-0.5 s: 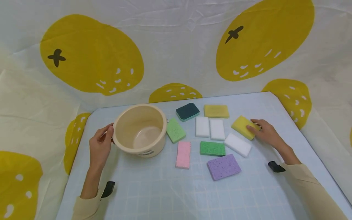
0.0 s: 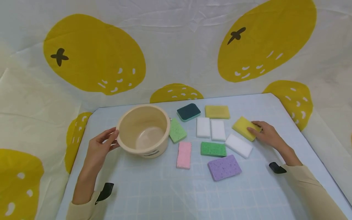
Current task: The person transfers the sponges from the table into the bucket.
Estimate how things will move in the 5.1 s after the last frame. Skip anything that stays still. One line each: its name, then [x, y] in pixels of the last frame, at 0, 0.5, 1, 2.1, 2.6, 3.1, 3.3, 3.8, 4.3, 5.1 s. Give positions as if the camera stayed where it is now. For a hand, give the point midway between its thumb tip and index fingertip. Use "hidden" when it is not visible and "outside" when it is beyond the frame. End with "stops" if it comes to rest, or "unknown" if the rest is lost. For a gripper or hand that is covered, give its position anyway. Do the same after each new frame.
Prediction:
yellow sponge: [246, 128] [246, 129] [246, 129] [244, 123] [238, 115] [226, 111] [221, 109] [207, 104] [189, 102] [160, 109]
right hand: [252, 126] [252, 126] [251, 126] [251, 119] [245, 112] [234, 107] [228, 104] [214, 99] [195, 97] [164, 104]

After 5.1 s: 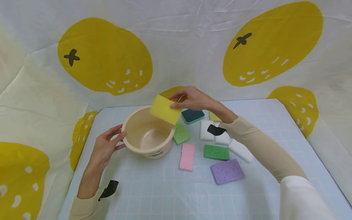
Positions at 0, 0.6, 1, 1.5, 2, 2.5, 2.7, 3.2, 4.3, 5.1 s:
yellow sponge: [166, 110] [153, 124] [149, 135] [151, 142] [153, 143] [156, 141] stops
right hand: [170, 105] [154, 118] [149, 129] [149, 138] [151, 139] [148, 132] [149, 128] [157, 120] [192, 114] [215, 122]

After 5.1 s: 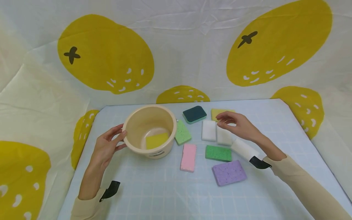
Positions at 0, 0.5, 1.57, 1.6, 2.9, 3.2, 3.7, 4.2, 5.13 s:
white sponge: [245, 151] [245, 151] [244, 151] [244, 151] [242, 140] [237, 134] [228, 126] [216, 119] [187, 111]
right hand: [218, 123] [234, 131] [242, 147] [242, 147] [244, 131] [240, 126] [231, 118] [218, 110] [186, 103]

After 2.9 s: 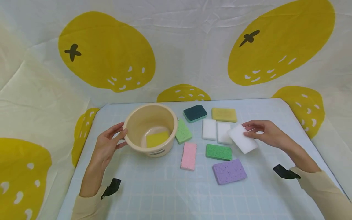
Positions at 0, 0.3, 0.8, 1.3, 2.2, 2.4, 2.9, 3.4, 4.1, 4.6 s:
white sponge: [243, 139] [238, 133] [230, 125] [217, 118] [188, 109] [183, 110] [167, 112] [159, 120] [154, 134] [154, 138]
right hand: [245, 131] [241, 125] [232, 117] [219, 109] [187, 102] [181, 102] [164, 105] [155, 113] [148, 128] [149, 133]

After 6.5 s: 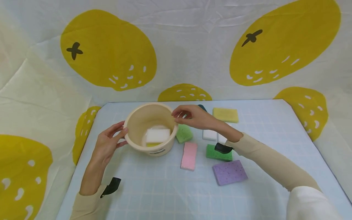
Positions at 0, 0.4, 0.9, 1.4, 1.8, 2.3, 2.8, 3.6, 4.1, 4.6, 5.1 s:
bright green sponge: [219, 153] [219, 153] [219, 153] [219, 153] [219, 153] [219, 153] [219, 154] [216, 145] [210, 139] [202, 131] [192, 122]
right hand: [173, 119] [184, 123] [198, 130] [208, 139] [212, 147] [211, 152] [212, 152] [213, 141] [209, 135] [202, 126] [191, 114]

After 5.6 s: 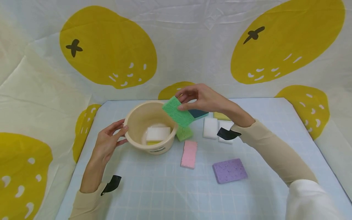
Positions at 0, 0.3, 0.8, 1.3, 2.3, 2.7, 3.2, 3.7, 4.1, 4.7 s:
bright green sponge: [178, 112] [170, 112] [161, 116] [156, 125] [156, 137] stops
right hand: [177, 105] [168, 104] [157, 108] [151, 117] [148, 132] [149, 129] [150, 123] [160, 118] [171, 117] [185, 119]

